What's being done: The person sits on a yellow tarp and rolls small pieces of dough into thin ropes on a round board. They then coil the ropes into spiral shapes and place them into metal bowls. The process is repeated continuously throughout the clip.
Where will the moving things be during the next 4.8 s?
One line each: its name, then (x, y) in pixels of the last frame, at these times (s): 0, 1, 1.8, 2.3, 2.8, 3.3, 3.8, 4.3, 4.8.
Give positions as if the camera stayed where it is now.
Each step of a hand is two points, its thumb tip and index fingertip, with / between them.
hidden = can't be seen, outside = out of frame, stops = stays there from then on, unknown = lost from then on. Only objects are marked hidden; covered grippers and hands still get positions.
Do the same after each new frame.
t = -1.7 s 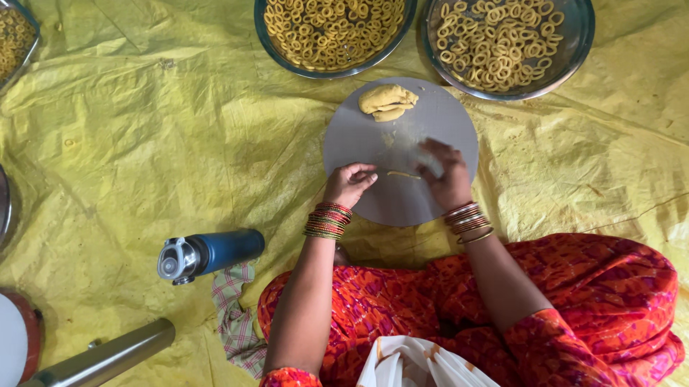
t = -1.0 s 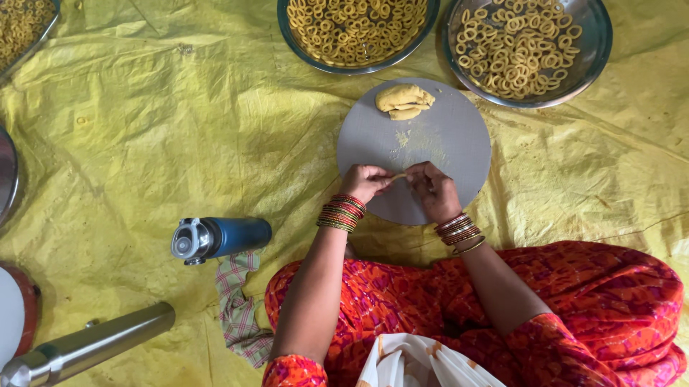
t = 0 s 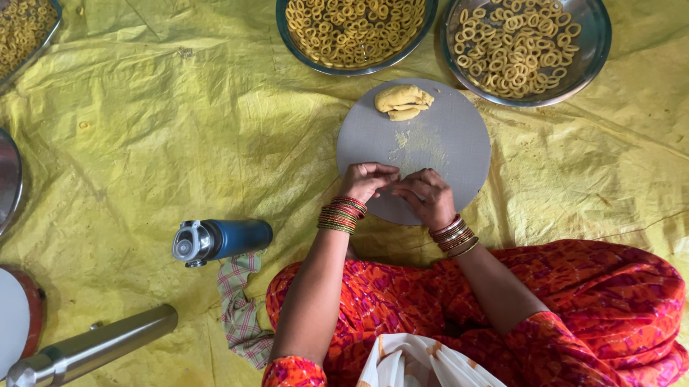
small yellow dough piece: (398, 181) (404, 183) (402, 177) (405, 176) (457, 124) hidden hidden hidden hidden
yellow dough strand: hidden hidden hidden hidden hidden hidden hidden (415, 98) (438, 172)
left hand: (394, 176)/(395, 171) (398, 184)/(404, 179) (399, 179)/(400, 171) (395, 172)/(400, 158) (395, 176)/(395, 161) (386, 181)/(376, 167) (400, 188)/(383, 178) (397, 184)/(385, 177) (388, 179)/(389, 175)
right hand: (398, 193)/(398, 186) (400, 190)/(413, 168) (401, 190)/(409, 165) (408, 181)/(405, 173) (481, 131)/(467, 129) (444, 130)/(443, 108) (437, 108)/(437, 103) (429, 105)/(423, 98) (448, 189)/(454, 163)

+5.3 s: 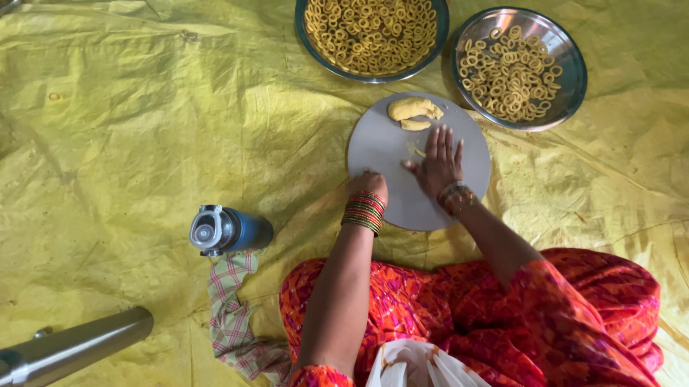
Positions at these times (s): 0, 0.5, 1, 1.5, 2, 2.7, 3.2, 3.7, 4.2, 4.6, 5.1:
yellow dough strand: (424, 155) (424, 150) (425, 183) (423, 179) (426, 176) (427, 183) (436, 166) (432, 184) (432, 186) (433, 193) (437, 166)
left hand: (376, 185)/(375, 185) (378, 186)/(376, 183) (383, 179)/(381, 186) (382, 181)/(382, 186) (383, 180)/(382, 184) (382, 184)/(382, 185) (382, 184)/(382, 185) (385, 177)/(382, 169) (386, 165)/(378, 139) (384, 165)/(381, 147) (384, 165)/(383, 150)
right hand: (405, 162)/(436, 127) (407, 154)/(437, 123) (397, 222)/(419, 180) (393, 209)/(412, 172) (393, 201)/(409, 164) (395, 211)/(424, 177) (413, 173)/(450, 146) (396, 192)/(416, 156) (399, 201)/(412, 164) (395, 222)/(411, 180) (415, 163)/(452, 135)

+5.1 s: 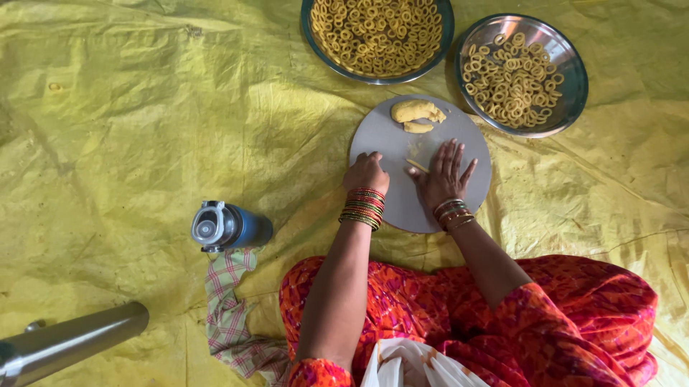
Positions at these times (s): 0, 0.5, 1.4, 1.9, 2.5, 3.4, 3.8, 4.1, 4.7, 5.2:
yellow dough strand: (430, 172) (426, 180) (436, 165) (439, 161) (437, 156) (436, 175) (435, 187) (436, 187) (432, 188) (430, 187)
left hand: (378, 169)/(378, 154) (380, 171)/(380, 156) (376, 171)/(379, 162) (378, 174)/(379, 167) (388, 172)/(387, 164) (388, 141)/(359, 117) (369, 135)/(347, 115) (364, 135)/(349, 117) (365, 136)/(356, 121) (369, 138)/(354, 121)
right hand: (409, 168)/(445, 142) (408, 190)/(437, 158) (421, 176)/(459, 149) (426, 165)/(460, 136) (422, 163)/(452, 136) (404, 187)/(434, 157) (393, 206)/(409, 167) (394, 200)/(411, 165) (397, 192)/(404, 154) (394, 191)/(422, 157)

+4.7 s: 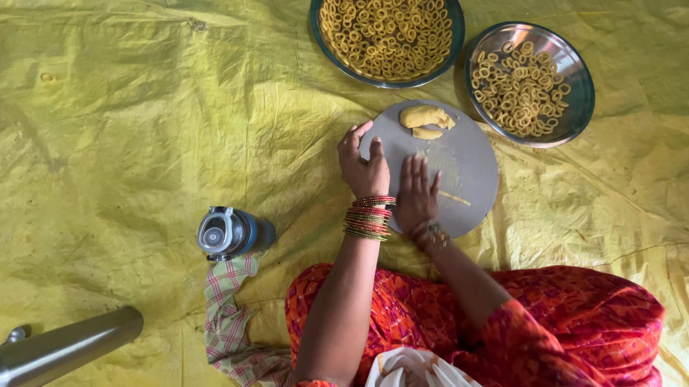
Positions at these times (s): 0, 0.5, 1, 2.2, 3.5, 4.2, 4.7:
yellow dough strand: (438, 192) (436, 191) (437, 193) (442, 185) (429, 209) (432, 201) (436, 193)
left hand: (376, 139)/(367, 123) (379, 141)/(364, 123) (385, 142)/(372, 126) (383, 140)/(377, 128) (386, 140)/(383, 131) (393, 142)/(387, 132) (402, 146)/(397, 138)
right hand: (402, 195)/(411, 157) (400, 194)/(429, 160) (401, 215)/(429, 182) (415, 215)/(451, 189) (383, 237)/(396, 200) (394, 232)/(416, 195) (398, 217)/(427, 185)

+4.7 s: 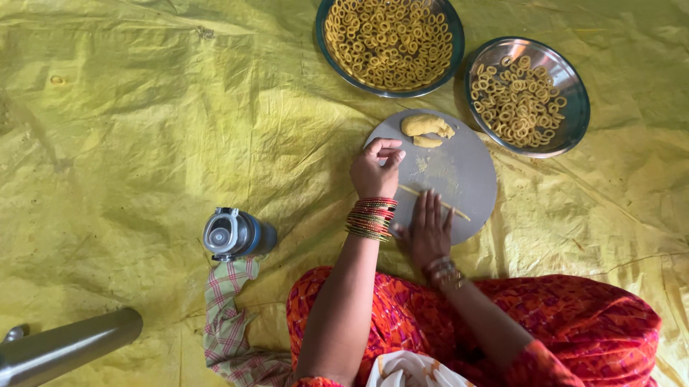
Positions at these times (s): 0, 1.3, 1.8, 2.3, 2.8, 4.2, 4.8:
yellow dough strand: (434, 199) (436, 187) (437, 171) (444, 166) (440, 189) (432, 184) (436, 201)
left hand: (402, 152)/(397, 145) (399, 156)/(396, 149) (386, 158)/(392, 147) (400, 164)/(391, 151) (396, 159)/(402, 152) (398, 172)/(399, 162) (397, 158)/(401, 144)
right hand: (397, 222)/(426, 192) (419, 221)/(450, 191) (422, 190)/(455, 163) (436, 177)/(468, 149) (439, 218)/(467, 183) (434, 210)/(459, 176) (426, 231)/(447, 193)

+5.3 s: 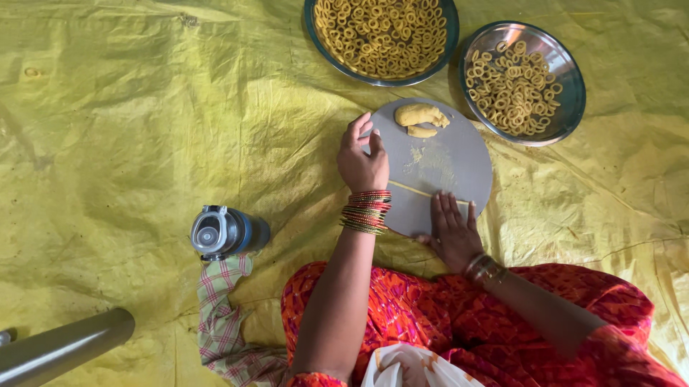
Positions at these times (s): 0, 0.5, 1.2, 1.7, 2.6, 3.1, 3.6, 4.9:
yellow dough strand: (430, 195) (431, 172) (430, 177) (431, 176) (420, 203) (423, 189) (422, 188) (436, 176)
left hand: (375, 134)/(365, 114) (354, 130)/(344, 121) (348, 130)/(339, 121) (354, 129)/(348, 120) (352, 120)/(350, 111) (361, 126)/(358, 117) (366, 129)/(363, 120) (377, 137)/(374, 130)
right hand: (418, 236)/(438, 195) (410, 186)/(437, 154) (400, 200)/(427, 166) (393, 173)/(427, 145) (372, 237)/(387, 199) (364, 199)/(377, 164) (383, 189)/(398, 152) (412, 179)/(444, 152)

